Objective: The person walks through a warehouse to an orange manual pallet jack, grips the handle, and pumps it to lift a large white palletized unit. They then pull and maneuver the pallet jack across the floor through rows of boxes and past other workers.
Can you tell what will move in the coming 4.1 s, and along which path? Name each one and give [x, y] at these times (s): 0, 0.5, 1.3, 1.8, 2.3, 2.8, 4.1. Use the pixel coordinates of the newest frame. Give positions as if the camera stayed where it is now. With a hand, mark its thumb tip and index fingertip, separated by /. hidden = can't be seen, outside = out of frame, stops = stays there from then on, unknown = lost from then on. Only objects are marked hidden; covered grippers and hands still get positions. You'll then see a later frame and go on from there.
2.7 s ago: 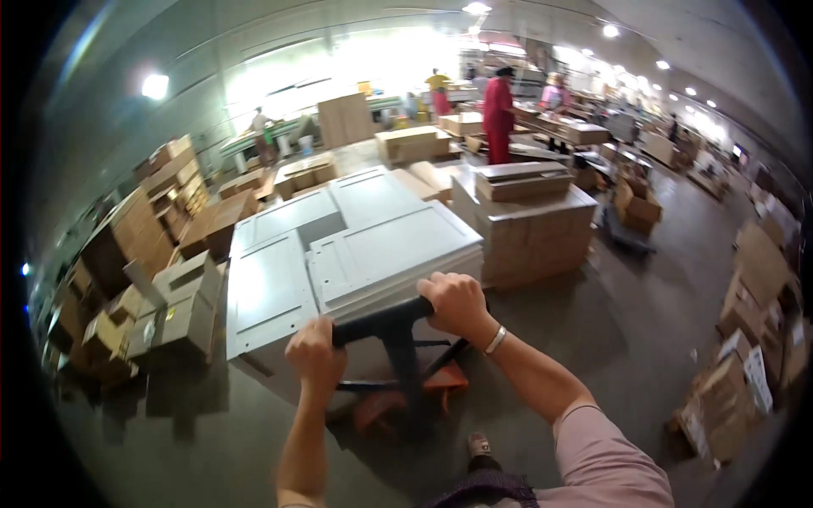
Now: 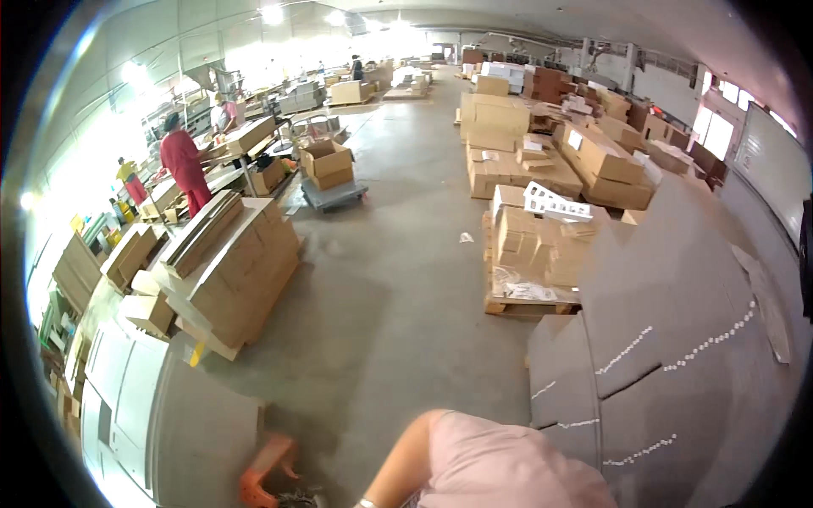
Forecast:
orange manual pallet jack: [269, 472] [289, 502] [285, 506] [286, 497] [333, 499] outside outside

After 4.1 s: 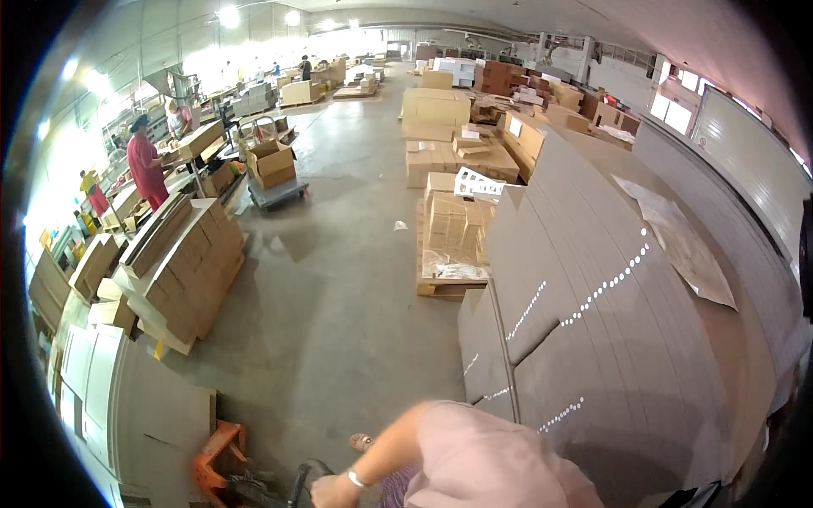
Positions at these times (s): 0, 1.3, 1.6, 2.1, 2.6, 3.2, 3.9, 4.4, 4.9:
orange manual pallet jack: [221, 462] [224, 447] [205, 471] [193, 503] outside outside outside outside outside
right hand: outside [305, 493]/[295, 491] [337, 507]/[328, 505] [280, 491]/[274, 489] [260, 480]/[255, 479] [263, 474]/[259, 473] [248, 470]/[240, 467] [254, 468]/[244, 463] [283, 467]/[276, 464]

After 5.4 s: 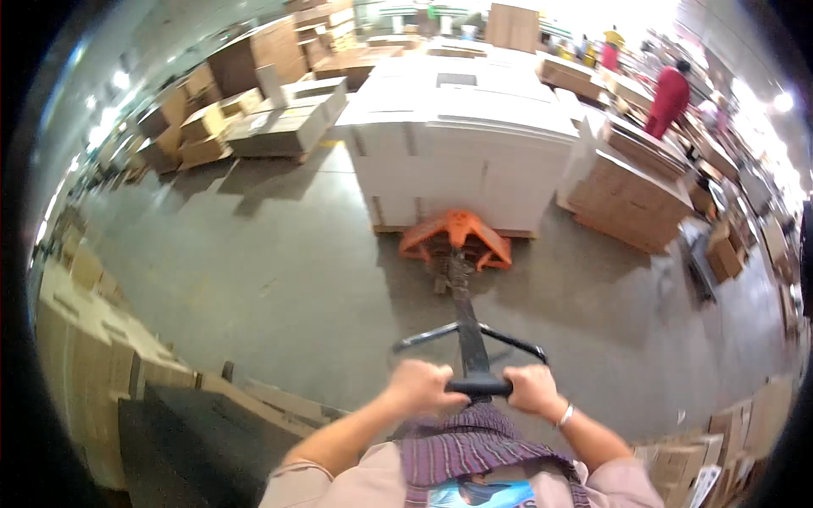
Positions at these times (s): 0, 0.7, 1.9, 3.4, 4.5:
orange manual pallet jack: [457, 237] [480, 237] [529, 235] [598, 241] [620, 261]
pallet stacked with white panels: [457, 142] [457, 142] [532, 151] [607, 166] [629, 184]
left hand: [467, 398]/[439, 380] [469, 379]/[435, 361] [501, 405]/[479, 393] [614, 359]/[604, 358] [632, 370]/[623, 371]
right hand: [513, 388]/[512, 381] [515, 370]/[516, 364] [548, 385]/[548, 382] [623, 330]/[621, 329] [640, 340]/[637, 340]

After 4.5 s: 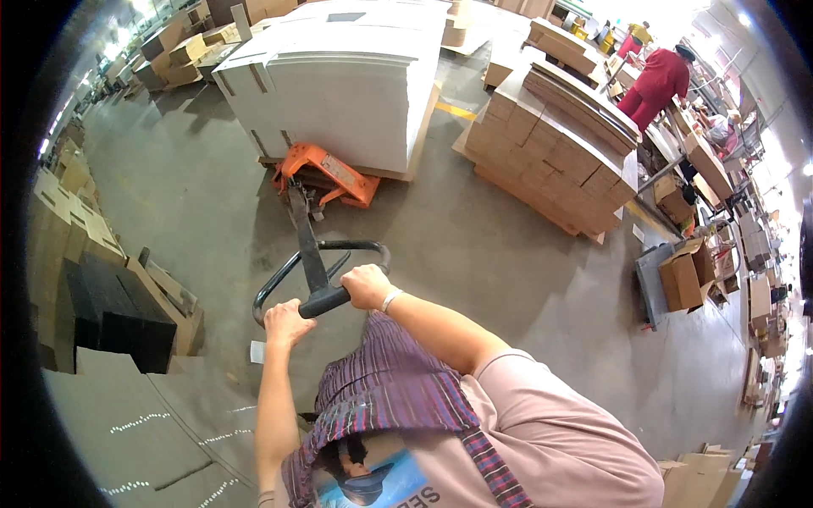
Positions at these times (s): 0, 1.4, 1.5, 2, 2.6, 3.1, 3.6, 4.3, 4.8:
orange manual pallet jack: [318, 173] [356, 253] [360, 263] [362, 310] [423, 323] [453, 338] [470, 355] [463, 407] [482, 405]
pallet stacked with white panels: [340, 79] [377, 169] [379, 180] [379, 241] [465, 261] [502, 276] [521, 298] [499, 356] [525, 362]
left hand: [311, 320]/[299, 314] [393, 404]/[378, 400] [399, 409]/[384, 406] [416, 428]/[408, 424] [443, 441]/[442, 438] [472, 444]/[469, 440] [491, 454]/[488, 450] [512, 457]/[503, 459] [515, 470]/[512, 468]
right hand: [358, 293]/[355, 291] [431, 368]/[429, 366] [438, 373]/[435, 371] [463, 391]/[459, 389] [491, 398]/[488, 396] [514, 399]/[510, 397] [530, 408]/[527, 407] [544, 420]/[538, 417] [550, 427]/[547, 426]

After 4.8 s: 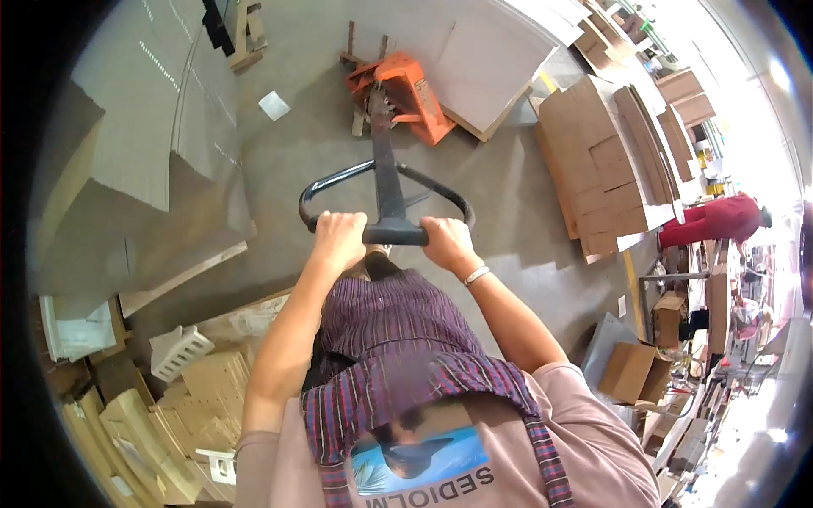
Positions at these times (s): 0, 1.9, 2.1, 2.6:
orange manual pallet jack: [401, 89] outside outside outside
pallet stacked with white panels: [464, 53] outside outside outside
left hand: [356, 237]/[356, 231] [372, 3]/outside outside outside
right hand: [429, 237]/[427, 233] [455, 26]/[459, 15] [440, 1]/outside outside

